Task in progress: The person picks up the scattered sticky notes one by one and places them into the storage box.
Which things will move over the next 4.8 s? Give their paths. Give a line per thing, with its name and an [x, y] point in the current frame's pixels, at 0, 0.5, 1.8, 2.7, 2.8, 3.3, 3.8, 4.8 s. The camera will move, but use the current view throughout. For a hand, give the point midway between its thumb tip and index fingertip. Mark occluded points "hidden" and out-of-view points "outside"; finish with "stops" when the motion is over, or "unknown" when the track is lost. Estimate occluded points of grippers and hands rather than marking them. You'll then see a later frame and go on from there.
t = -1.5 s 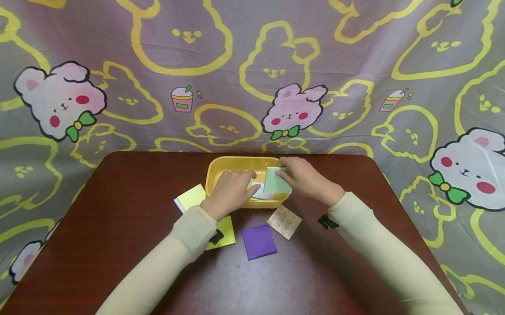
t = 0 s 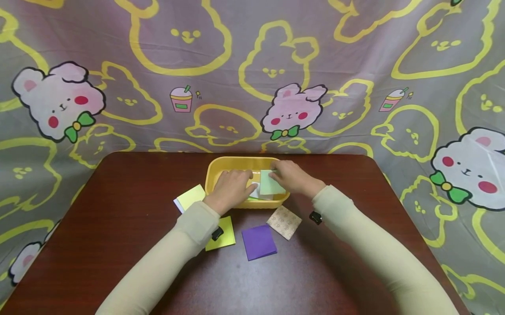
right hand: [269, 173] [267, 174] [262, 173] [261, 174] [261, 174] [257, 172] [255, 171] [256, 176]

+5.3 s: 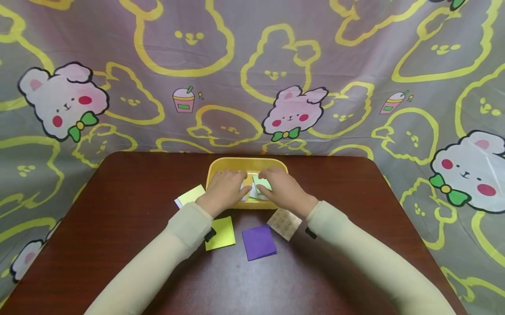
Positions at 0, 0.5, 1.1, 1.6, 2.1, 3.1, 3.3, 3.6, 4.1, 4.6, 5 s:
left hand: [248, 183] [247, 185] [246, 190] [247, 197] [248, 202] [236, 208] [232, 209] [225, 207] [210, 200] [197, 197] [192, 194]
right hand: [258, 183] [258, 188] [256, 197] [257, 205] [254, 210] [247, 217] [245, 218] [243, 220] [239, 221] [231, 222] [225, 225]

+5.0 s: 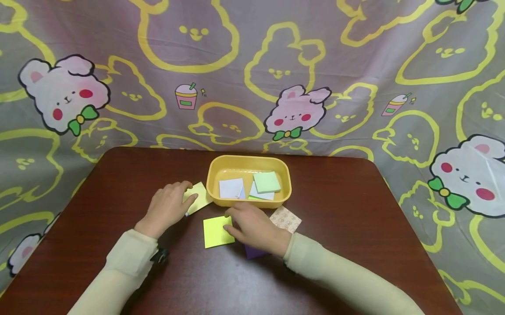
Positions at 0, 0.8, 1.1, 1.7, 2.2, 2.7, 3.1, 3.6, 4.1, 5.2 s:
pale yellow sticky note pad: [196, 197] [196, 197] [195, 197] [192, 196] [192, 194] [189, 193] [188, 193] [185, 190] [188, 187] [193, 179]
left hand: [192, 191] [188, 193] [187, 193] [183, 189] [180, 184] [178, 183] [176, 183] [175, 179] [176, 175] [179, 165]
right hand: [225, 223] [220, 224] [220, 224] [216, 221] [212, 218] [208, 216] [206, 213] [203, 206] [204, 202] [208, 195]

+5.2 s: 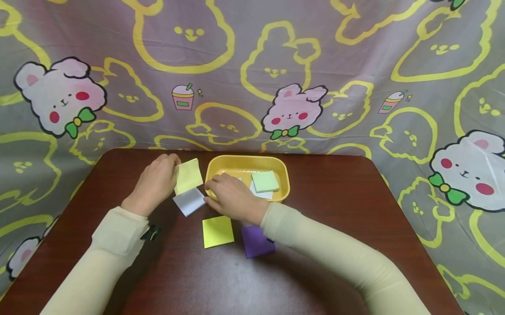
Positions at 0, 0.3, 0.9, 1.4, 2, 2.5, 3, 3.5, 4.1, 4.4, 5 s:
pale yellow sticky note pad: [188, 176] [190, 175] [195, 173] [199, 173] [205, 173] [209, 174] [213, 174] [218, 174] [223, 176] [226, 177] [231, 179]
left hand: [177, 166] [178, 166] [185, 165] [191, 165] [196, 165] [200, 166] [206, 165] [211, 164] [216, 166] [219, 167] [224, 171]
right hand: [206, 195] [207, 194] [212, 191] [219, 189] [225, 185] [230, 184] [233, 182] [237, 181] [241, 180] [244, 180] [247, 180]

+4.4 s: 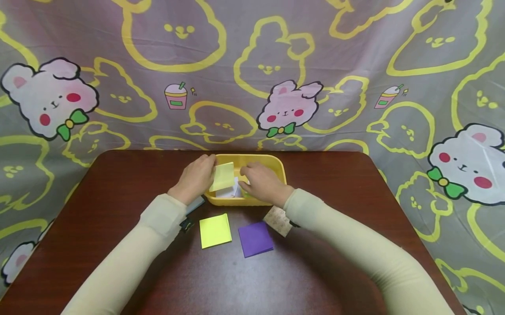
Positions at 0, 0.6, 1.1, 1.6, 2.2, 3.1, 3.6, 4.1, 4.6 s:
pale yellow sticky note pad: [222, 177] [228, 179] [231, 179] stops
left hand: [215, 167] [220, 170] [222, 171] [223, 171] [222, 171] [224, 176] [226, 176] [230, 176] [231, 174]
right hand: [240, 179] [244, 178] [246, 179] [247, 178] [249, 177] stops

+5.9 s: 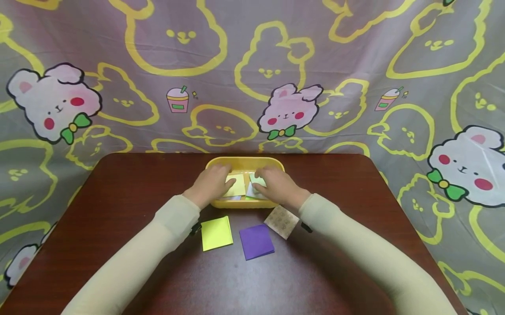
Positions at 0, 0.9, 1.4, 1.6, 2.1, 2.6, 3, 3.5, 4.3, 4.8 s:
left hand: [232, 176] [233, 184] [235, 190] [234, 192] [235, 197] [237, 204] [238, 208] [241, 211] [250, 221] [259, 225]
right hand: [254, 182] [256, 190] [258, 194] [258, 197] [258, 206] [259, 215] [262, 218] [268, 218] [277, 220] [284, 218]

